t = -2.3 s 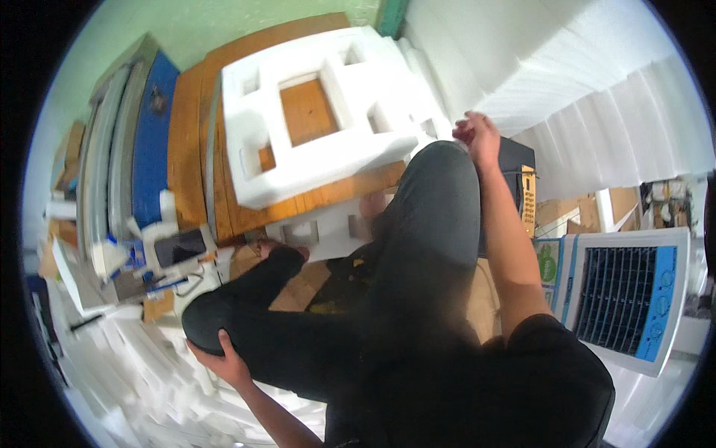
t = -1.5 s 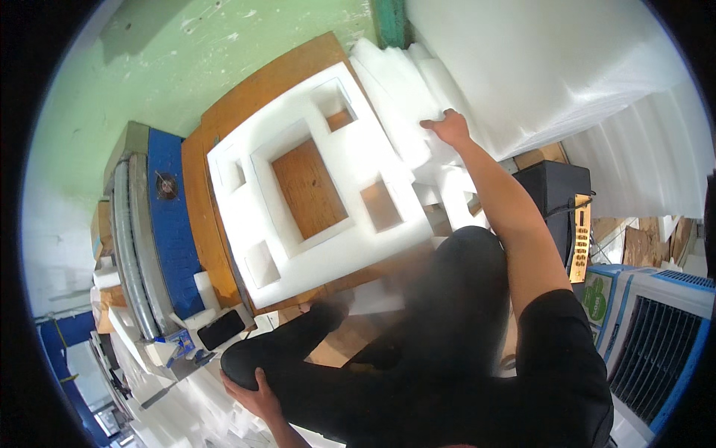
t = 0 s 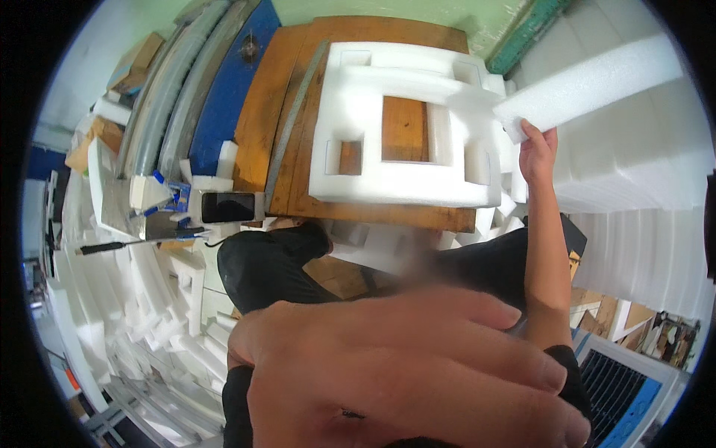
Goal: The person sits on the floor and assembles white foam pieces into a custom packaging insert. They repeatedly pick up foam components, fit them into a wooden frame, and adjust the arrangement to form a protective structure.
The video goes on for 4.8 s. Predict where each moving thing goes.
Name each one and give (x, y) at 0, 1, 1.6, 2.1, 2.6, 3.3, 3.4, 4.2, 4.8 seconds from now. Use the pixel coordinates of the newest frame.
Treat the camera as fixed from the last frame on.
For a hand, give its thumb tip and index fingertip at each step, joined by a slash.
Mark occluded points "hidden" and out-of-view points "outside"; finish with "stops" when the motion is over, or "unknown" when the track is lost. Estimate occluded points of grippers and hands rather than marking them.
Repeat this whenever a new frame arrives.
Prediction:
long white foam strip: (591, 85) (221, 74) (192, 87) (160, 89) (152, 89) (179, 42) (185, 38) (190, 81) (361, 25)
left hand: outside (404, 208)/(403, 202) (414, 223)/(410, 207) (398, 209)/(408, 199) (410, 210)/(418, 203) (401, 176)/(400, 166) (399, 177)/(397, 169) (405, 175)/(406, 170) (381, 206)/(393, 170)
right hand: (521, 123)/(532, 104) (301, 89)/(270, 60) (252, 88)/(217, 73) (190, 85)/(166, 76) (148, 88)/(135, 77) (198, 34)/(195, 36) (209, 32)/(207, 33) (233, 71)/(213, 56) (393, 33)/(385, 26)

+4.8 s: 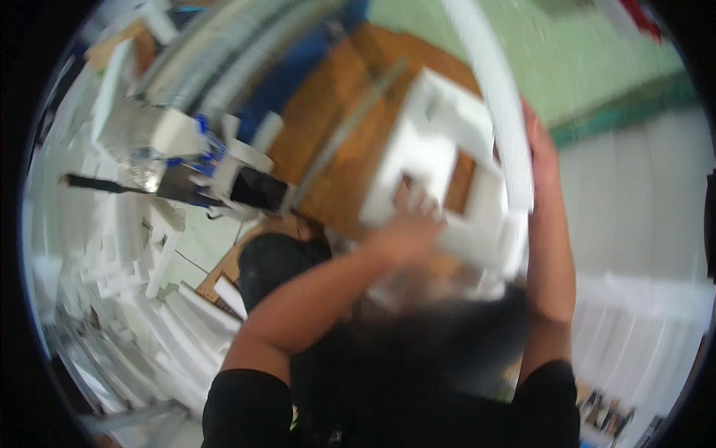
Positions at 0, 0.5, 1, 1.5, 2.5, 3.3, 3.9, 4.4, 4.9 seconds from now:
long white foam strip: (498, 90) (558, 203) (559, 190) (477, 174) (453, 203) (449, 202) (447, 204) (442, 213) (450, 208)
left hand: (420, 248)/(442, 219) (401, 230)/(435, 207) (403, 212)/(442, 179) (398, 111)/(383, 95) (409, 162)/(389, 134) (398, 161)/(382, 140) (393, 162)/(374, 140) stops
right hand: (531, 122)/(509, 99) (572, 210)/(569, 191) (556, 212)/(558, 194) (534, 238)/(540, 215) (515, 240)/(517, 217) (510, 246)/(502, 222) (506, 243)/(495, 223) (504, 241)/(495, 221) (514, 247)/(519, 220)

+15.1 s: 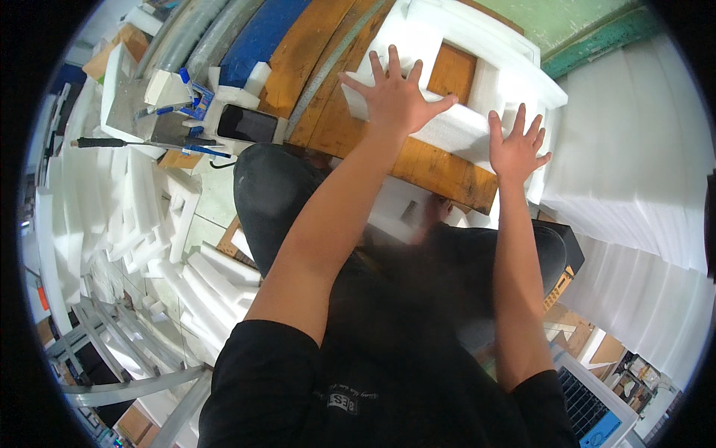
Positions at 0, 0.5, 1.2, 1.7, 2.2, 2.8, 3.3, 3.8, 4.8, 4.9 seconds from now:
long white foam strip: (441, 118) (440, 119) (443, 121) (445, 120) (445, 119) (444, 117) (445, 117) (447, 123) (440, 145) (441, 146)
left hand: (451, 104)/(415, 60) (448, 103)/(415, 59) (453, 103)/(418, 59) (451, 104)/(418, 57) (450, 106)/(419, 58) (458, 100)/(417, 54) (451, 103)/(417, 55) (440, 104)/(405, 58) (365, 130)/(377, 103) (368, 138)/(379, 110)

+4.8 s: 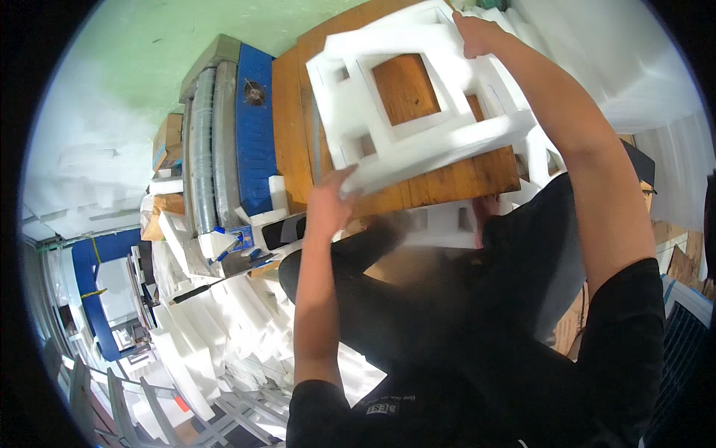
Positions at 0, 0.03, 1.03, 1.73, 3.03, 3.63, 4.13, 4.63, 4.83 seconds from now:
white foam frame with cutouts: (408, 92) (408, 91) (386, 73) (371, 66) (385, 90) stops
long white foam strip: (442, 148) (443, 149) (467, 74) outside (348, 13) stops
long white foam strip: hidden hidden (594, 15) outside (219, 127) (210, 151) (191, 159) (176, 173) (168, 176)
left hand: (358, 191)/(352, 165) (363, 196)/(356, 170) (337, 87)/(291, 75) (373, 142)/(381, 84) (263, 123)/(275, 110) (283, 121)/(282, 122) (352, 121)/(342, 115) (366, 145)/(355, 126) (372, 144)/(358, 121)
right hand: (472, 52)/(456, 28) (469, 49)/(452, 22) (553, 45)/(586, 30) (535, 51)/(563, 30) (285, 106)/(242, 99) (257, 125)/(221, 132) (221, 142)/(193, 147) (196, 158)/(176, 160) (188, 165)/(171, 161)

